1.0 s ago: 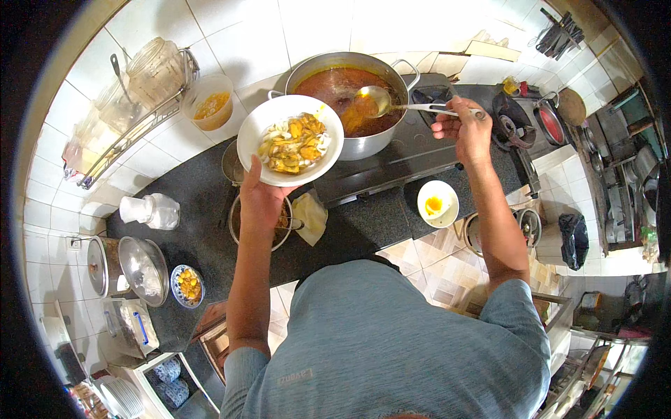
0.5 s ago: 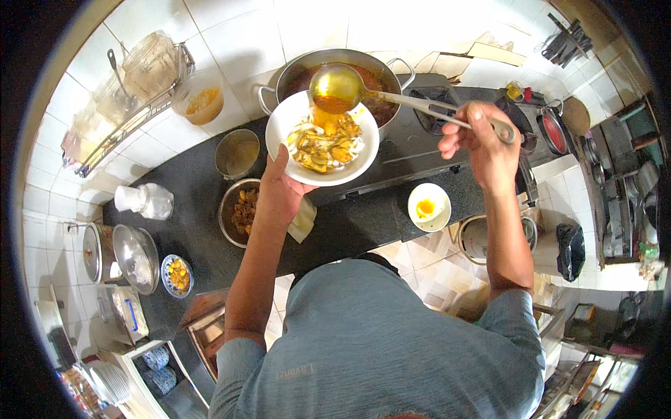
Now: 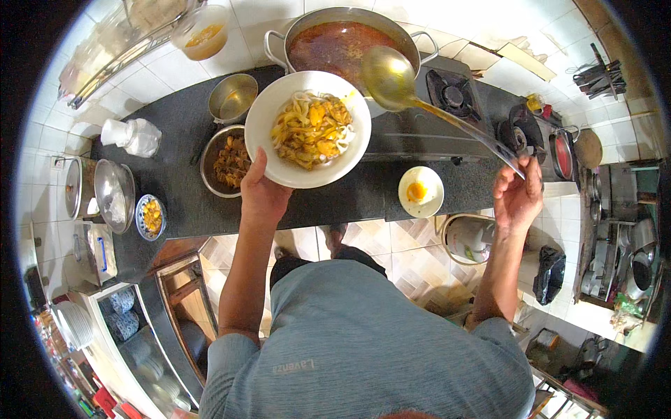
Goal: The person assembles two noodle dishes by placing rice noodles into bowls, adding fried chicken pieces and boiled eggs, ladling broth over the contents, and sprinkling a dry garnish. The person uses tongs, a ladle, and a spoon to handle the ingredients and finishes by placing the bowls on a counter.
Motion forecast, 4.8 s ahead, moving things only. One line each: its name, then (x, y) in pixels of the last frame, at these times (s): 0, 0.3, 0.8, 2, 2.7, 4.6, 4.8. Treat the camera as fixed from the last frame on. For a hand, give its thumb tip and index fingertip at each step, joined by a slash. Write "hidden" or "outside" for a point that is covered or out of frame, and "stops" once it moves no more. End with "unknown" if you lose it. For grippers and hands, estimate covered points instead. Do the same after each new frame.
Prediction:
white bowl of noodles and chicken: (307, 130) (206, 204) (114, 350) (149, 359) (151, 362) (148, 357) (148, 357)
long metal ladle: (425, 106) (448, 188) (427, 199) hidden hidden hidden hidden
blue patterned bowl with eggs: (151, 217) (151, 217) (151, 217) (188, 229) (135, 293) (124, 305) (124, 305)
clear plastic jar of dry garnish: hidden hidden hidden (137, 405) (137, 405) (176, 389) (164, 388)
left hand: (256, 148)/(276, 133) (146, 237)/(170, 207) (109, 380)/(109, 354) (164, 376)/(161, 369) (163, 378)/(157, 371) (192, 387)/(167, 398) (178, 386)/(153, 400)
right hand: (539, 167)/(522, 163) (500, 228)/(488, 225) (446, 225)/(440, 221) (214, 208)/(206, 200) (145, 279)/(137, 278) (180, 380)/(178, 380) (158, 372)/(157, 372)

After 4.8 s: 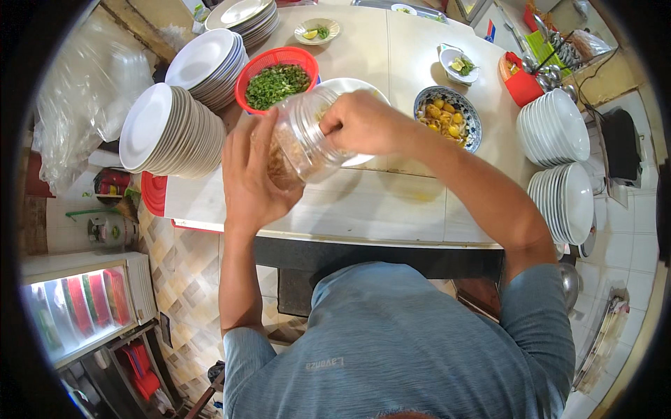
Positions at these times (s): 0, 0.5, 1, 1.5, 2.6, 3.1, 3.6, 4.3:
clear plastic jar of dry garnish: (294, 144) (267, 136) (255, 140) (260, 134) (243, 123) stops
small metal spoon: hidden (364, 89) (381, 106) (464, 101) (299, 74) (358, 76) (400, 100) (480, 94)
left hand: (291, 177)/(276, 109) (276, 168)/(230, 115) (270, 169)/(217, 124) (270, 160)/(219, 115) (270, 147)/(204, 135) (253, 197)/(204, 183) (231, 234)/(190, 226) (288, 342)/(276, 335)
right hand: (329, 145)/(327, 138) (385, 86)/(382, 88) (405, 112)/(404, 109) (479, 110)/(481, 109) (309, 71)/(306, 70) (375, 80)/(376, 77) (418, 109)/(419, 105) (496, 104)/(494, 99)

